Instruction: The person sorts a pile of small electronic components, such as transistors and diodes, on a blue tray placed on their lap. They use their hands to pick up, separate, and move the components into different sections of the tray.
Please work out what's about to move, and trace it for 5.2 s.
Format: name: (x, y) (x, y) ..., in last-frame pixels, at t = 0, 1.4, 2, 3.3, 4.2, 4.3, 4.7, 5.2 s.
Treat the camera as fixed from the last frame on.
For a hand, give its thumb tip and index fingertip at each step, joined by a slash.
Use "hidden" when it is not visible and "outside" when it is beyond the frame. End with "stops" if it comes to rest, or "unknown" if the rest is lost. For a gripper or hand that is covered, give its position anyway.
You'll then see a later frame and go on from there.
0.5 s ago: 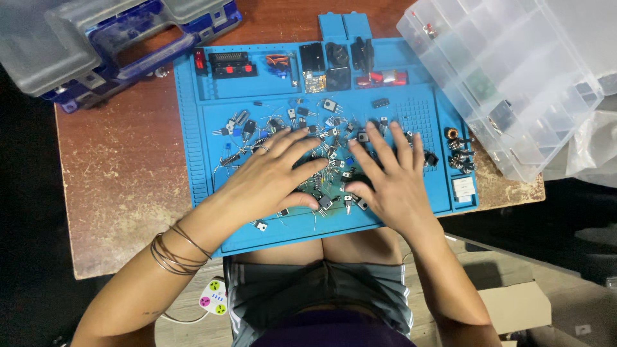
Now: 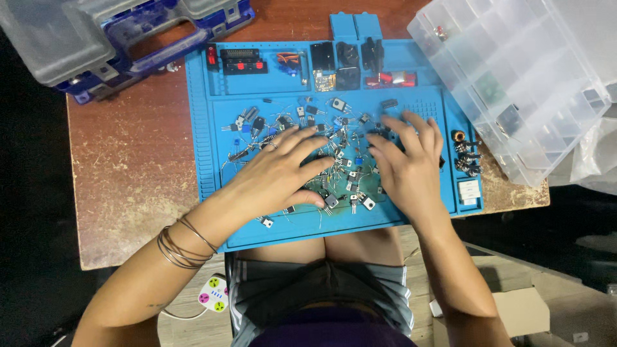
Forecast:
left hand: (325, 207)/(330, 161) (321, 204)/(330, 161) (326, 212)/(330, 190) (306, 184)/(322, 177) (310, 180)/(316, 171) stops
right hand: (368, 151)/(368, 138) (474, 143)/(482, 142) (381, 208)/(375, 189) (332, 228)/(329, 202) (357, 202)/(364, 194) (359, 201)/(367, 193) (359, 203)/(368, 199) (368, 200)/(381, 203)

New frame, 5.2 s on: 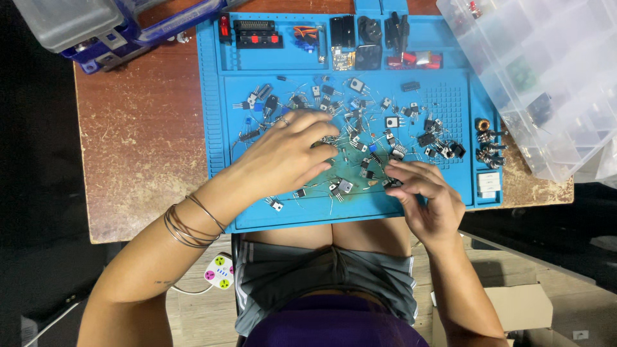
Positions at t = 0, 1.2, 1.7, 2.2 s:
small red LED: (389, 188) (473, 8) hidden hidden
tiny dark electronic component: hidden hidden (340, 158) (485, 129)
right hand: (385, 187)/(399, 190) (483, 9)/(474, 4) (341, 164)/(342, 150) (491, 135)/(491, 133)

